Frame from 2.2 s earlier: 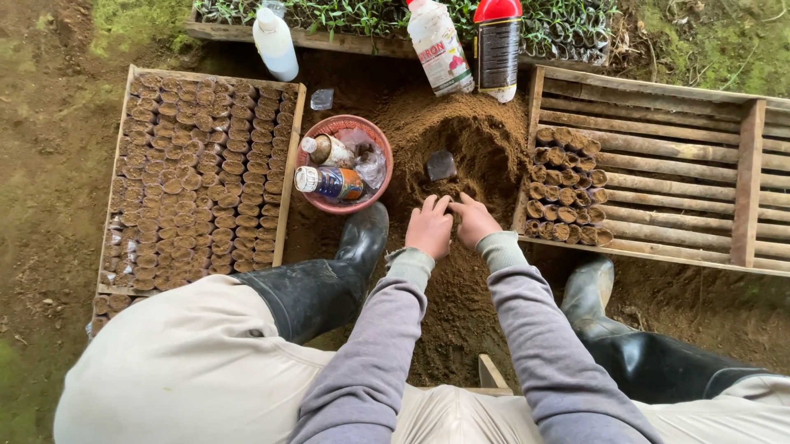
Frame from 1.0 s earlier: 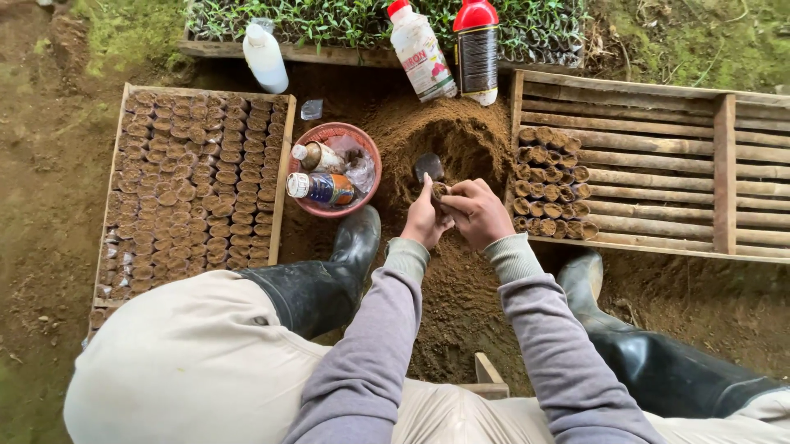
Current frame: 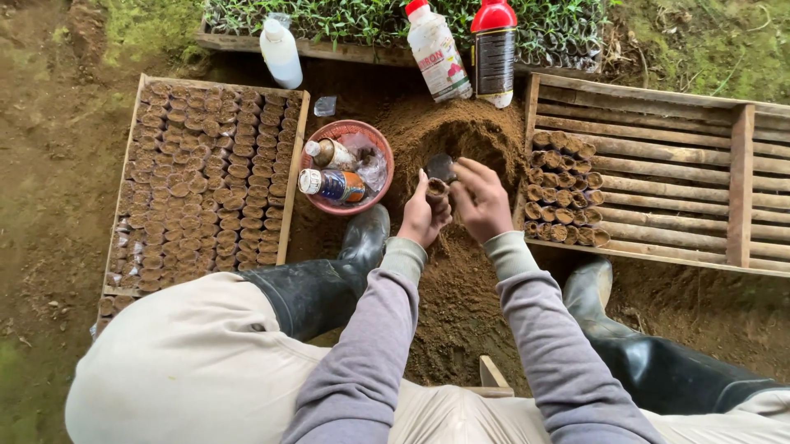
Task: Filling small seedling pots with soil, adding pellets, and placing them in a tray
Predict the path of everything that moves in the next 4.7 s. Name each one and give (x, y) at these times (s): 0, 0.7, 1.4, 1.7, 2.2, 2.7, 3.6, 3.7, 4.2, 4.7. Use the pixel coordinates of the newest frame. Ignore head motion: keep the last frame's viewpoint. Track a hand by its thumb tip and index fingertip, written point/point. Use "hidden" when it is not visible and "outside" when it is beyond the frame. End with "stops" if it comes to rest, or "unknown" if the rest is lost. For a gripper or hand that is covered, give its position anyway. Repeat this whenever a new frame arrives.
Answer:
small soil-filled plastic seedling bag: (436, 191) (429, 192) (463, 199) (469, 202) (471, 199) (456, 196) (463, 196) (459, 195) (448, 197) (462, 198)
left hand: (421, 170)/(445, 192) (413, 172)/(441, 192) (449, 174)/(476, 202) (461, 177)/(487, 197) (462, 174)/(489, 187) (447, 166)/(466, 196) (456, 168)/(472, 199) (448, 170)/(471, 198) (439, 171)/(463, 196) (454, 173)/(475, 200)
right hand: (454, 184)/(452, 165) (451, 222)/(448, 216) (524, 140)/(496, 165) (527, 141)/(500, 177) (532, 141)/(505, 180) (453, 190)/(459, 163) (478, 172)/(476, 162) (483, 181)/(485, 172) (467, 234)/(466, 230) (502, 150)/(495, 163)

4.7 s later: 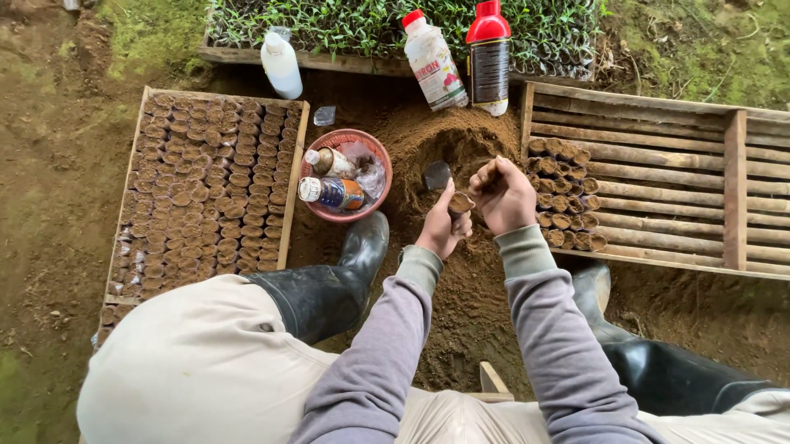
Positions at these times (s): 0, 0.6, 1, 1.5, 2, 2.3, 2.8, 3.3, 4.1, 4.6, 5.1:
small soil-filled plastic seedling bag: (460, 206) (464, 208) (461, 206) (463, 204) (469, 196) (491, 192) (574, 198) (615, 223) (593, 165) (575, 166) (572, 166)
left hand: (452, 182)/(473, 208) (459, 182)/(464, 211) (456, 176)/(473, 186) (462, 172)/(473, 197) (459, 170)/(477, 189) (473, 182)/(493, 188) (537, 193)/(530, 200) (544, 209)/(519, 211) (544, 203)/(516, 204) (541, 200)/(516, 204) (538, 200)/(515, 205)
right hand: (499, 159)/(491, 172) (490, 157)/(481, 196) (461, 182)/(462, 164) (458, 189)/(467, 171) (487, 178)/(488, 171) (483, 195)/(492, 175) (563, 204)/(572, 190) (604, 227)/(614, 217) (587, 169)/(597, 161) (586, 165)/(581, 164) (583, 164)/(579, 166)

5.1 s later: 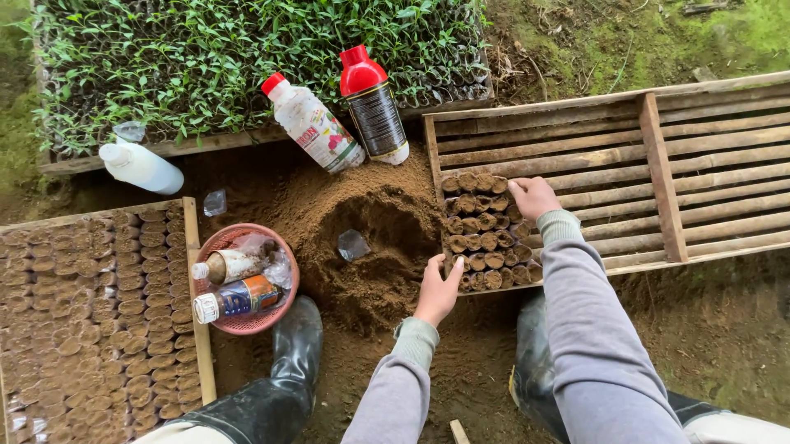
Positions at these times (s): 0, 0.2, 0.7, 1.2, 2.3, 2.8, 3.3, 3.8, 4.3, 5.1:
small clear plastic seedling bag: (353, 244) (353, 244) (353, 244) (357, 241) (358, 299) (385, 321) (395, 328) (386, 322) (398, 322) (395, 320)
left hand: (463, 257)/(444, 257) (463, 259)/(445, 259) (437, 268)/(421, 257) (308, 322)/(289, 291) (343, 305)/(341, 269) (374, 311)/(377, 310) (394, 321)/(391, 286) (384, 307)/(381, 299) (380, 312)/(377, 310) (390, 353)/(382, 328)
right hand: (509, 184)/(507, 184) (508, 179)/(507, 178) (449, 206)/(453, 192) (367, 255)/(359, 238) (396, 307)/(376, 268) (394, 318)/(390, 272) (398, 300)/(396, 293) (392, 291)/(393, 286) (393, 325)/(387, 262) (413, 266)/(409, 245)

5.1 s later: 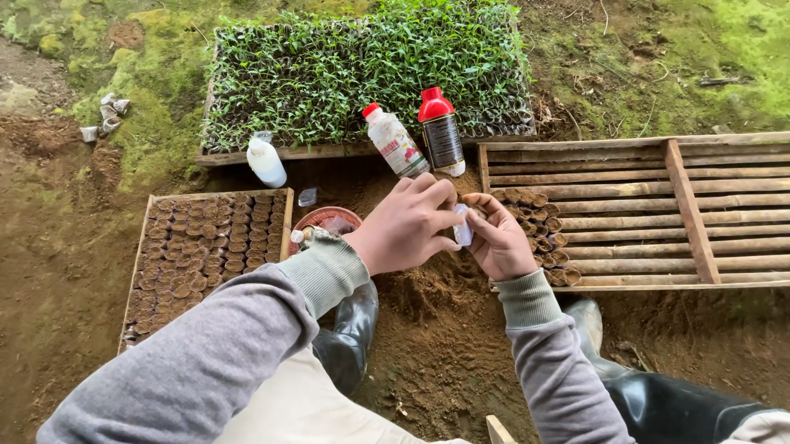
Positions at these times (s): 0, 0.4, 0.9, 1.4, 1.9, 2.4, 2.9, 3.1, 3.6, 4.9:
small clear plastic seedling bag: (462, 226) (465, 223) (465, 221) (463, 223) (452, 226) (442, 224) (438, 224) (436, 226) (431, 226) (418, 242)
left hand: (456, 247)/(453, 225) (456, 255)/(462, 225) (453, 262)/(464, 235) (446, 271)/(454, 232) (442, 268)/(444, 233) (428, 278)/(435, 235) (420, 283)/(437, 230) (419, 285)/(428, 235) (420, 287)/(423, 236) (412, 265)/(418, 249)
right hand: (472, 212)/(469, 199) (475, 209)/(471, 198) (476, 211)/(471, 202) (470, 213)/(467, 204) (459, 219)/(459, 205) (454, 216)/(451, 206) (448, 217)/(446, 206) (448, 218)/(446, 208) (443, 221)/(444, 211) (433, 260)/(432, 250)

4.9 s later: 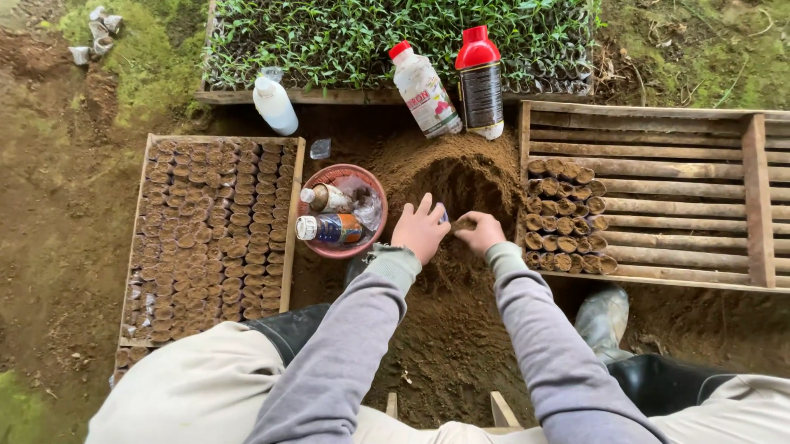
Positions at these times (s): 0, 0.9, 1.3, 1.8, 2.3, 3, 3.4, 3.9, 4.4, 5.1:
small clear plastic seedling bag: (443, 218) (449, 209) (455, 213) (458, 218) (459, 222) (455, 220) (450, 224) (447, 227) (449, 220) (449, 220)
left hand: (434, 242)/(442, 225) (447, 230)/(448, 228) (452, 233)/(453, 230) (452, 236)/(454, 234) (451, 237)/(454, 235) (452, 237)/(453, 235) (444, 238)/(446, 237) (430, 248)/(440, 240) (436, 241)/(442, 236) (436, 249)/(444, 240)
right hand: (455, 234)/(455, 223) (455, 204)/(456, 200) (458, 215)/(459, 208) (461, 220)/(459, 216) (469, 230)/(472, 204) (468, 232)/(457, 230) (477, 221)/(467, 217) (458, 255)/(458, 243) (453, 223)/(454, 212) (461, 225)/(450, 210)

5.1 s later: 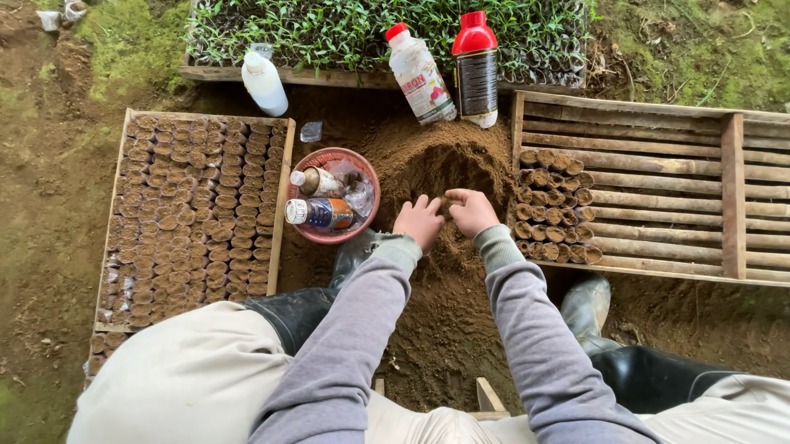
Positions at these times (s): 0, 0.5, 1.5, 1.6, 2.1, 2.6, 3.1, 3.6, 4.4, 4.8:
right hand: (454, 211)/(443, 196) (454, 232)/(443, 210) (443, 213)/(445, 204) (447, 207)/(444, 196) (453, 229)/(441, 212) (450, 238)/(456, 217) (452, 224)/(454, 216) (452, 212)/(443, 195) (446, 241)/(447, 218) (449, 229)/(450, 221)

